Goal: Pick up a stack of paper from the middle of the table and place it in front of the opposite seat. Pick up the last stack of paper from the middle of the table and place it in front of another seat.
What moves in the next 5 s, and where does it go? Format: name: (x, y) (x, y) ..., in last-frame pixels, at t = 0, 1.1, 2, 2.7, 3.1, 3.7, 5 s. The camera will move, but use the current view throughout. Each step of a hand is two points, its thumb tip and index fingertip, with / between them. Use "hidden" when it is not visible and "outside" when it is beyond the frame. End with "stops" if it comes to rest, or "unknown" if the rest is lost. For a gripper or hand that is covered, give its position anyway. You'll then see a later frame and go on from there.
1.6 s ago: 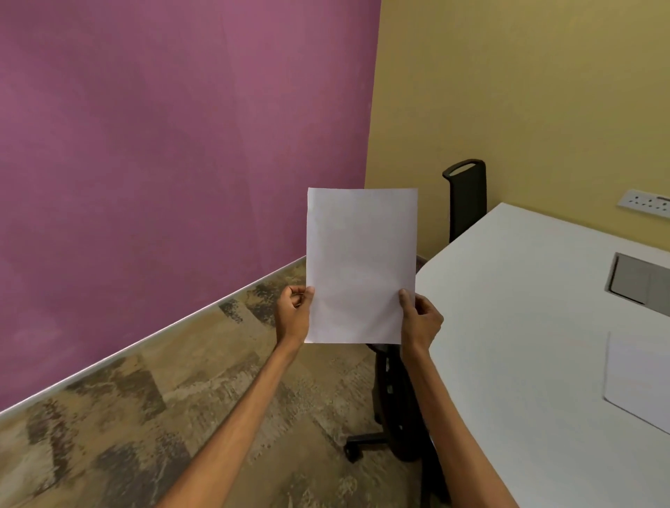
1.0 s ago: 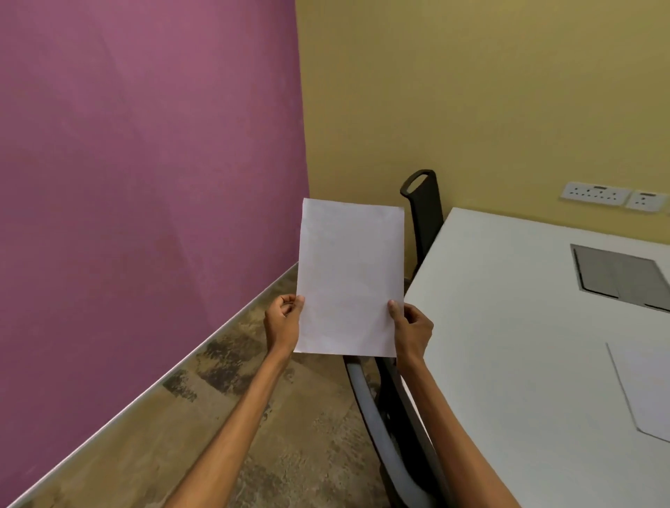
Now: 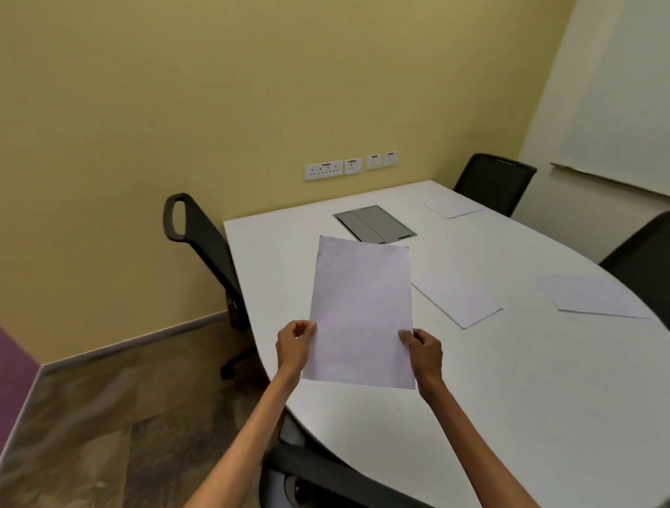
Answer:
stack of white paper: (361, 311) (414, 400) (411, 407) stops
left hand: (313, 323)/(314, 328) (377, 393)/(370, 400) (373, 401)/(364, 405) (384, 422)/(389, 378) (379, 425)/(386, 382) (411, 382)/(398, 352) outside/(617, 389)
right hand: (403, 334)/(407, 348) (448, 427)/(459, 433) (442, 434)/(460, 430) (422, 435)/(438, 402) (422, 439)/(437, 406) (434, 400)/(451, 383) outside

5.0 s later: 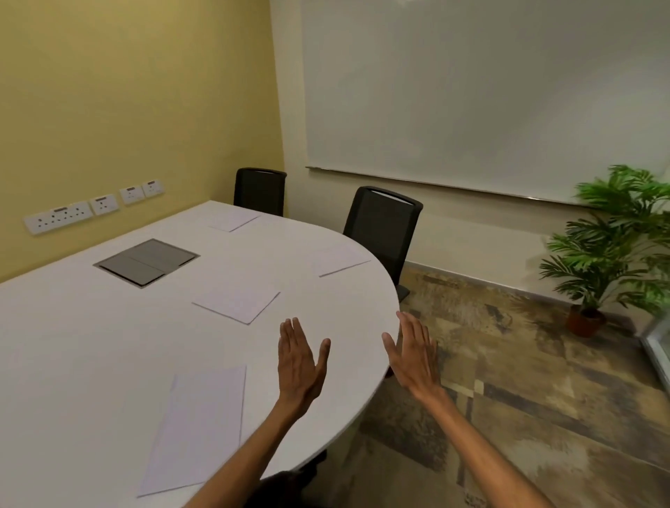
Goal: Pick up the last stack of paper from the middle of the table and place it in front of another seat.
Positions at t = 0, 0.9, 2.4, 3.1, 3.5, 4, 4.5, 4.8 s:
stack of white paper: (238, 300) (238, 300) (239, 298) (238, 293) (218, 282) (165, 305) (5, 444) outside
left hand: (325, 343)/(292, 320) (330, 282)/(305, 276) (246, 303)/(227, 308) (245, 301)/(245, 308) (238, 295)/(244, 305) (199, 330)/(208, 343) outside outside
right hand: (388, 335)/(399, 315) (373, 274)/(377, 264) (271, 282)/(272, 282) (273, 285)/(273, 285) (263, 274)/(265, 278) (223, 292)/(220, 297) (145, 395)/(142, 402) outside

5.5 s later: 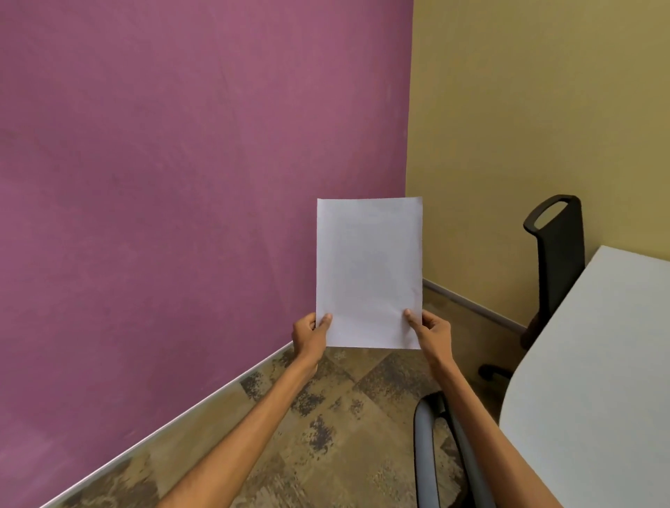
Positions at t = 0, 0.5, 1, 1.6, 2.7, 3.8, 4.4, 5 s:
stack of white paper: (370, 272) (387, 241) (414, 212) (479, 176) (619, 178) (669, 275) (644, 293) (645, 298)
left hand: (329, 316)/(324, 325) (354, 271)/(352, 278) (384, 237)/(384, 239) (450, 197)/(448, 199) (577, 187)/(571, 195) (642, 268)/(643, 251) (622, 279)/(617, 275) (622, 279)/(617, 278)
right hand: (406, 310)/(402, 311) (411, 271)/(408, 274) (430, 239)/(427, 240) (492, 197)/(490, 199) (603, 204)/(598, 207) (638, 291)/(631, 286) (613, 302)/(608, 297) (615, 303)/(615, 314)

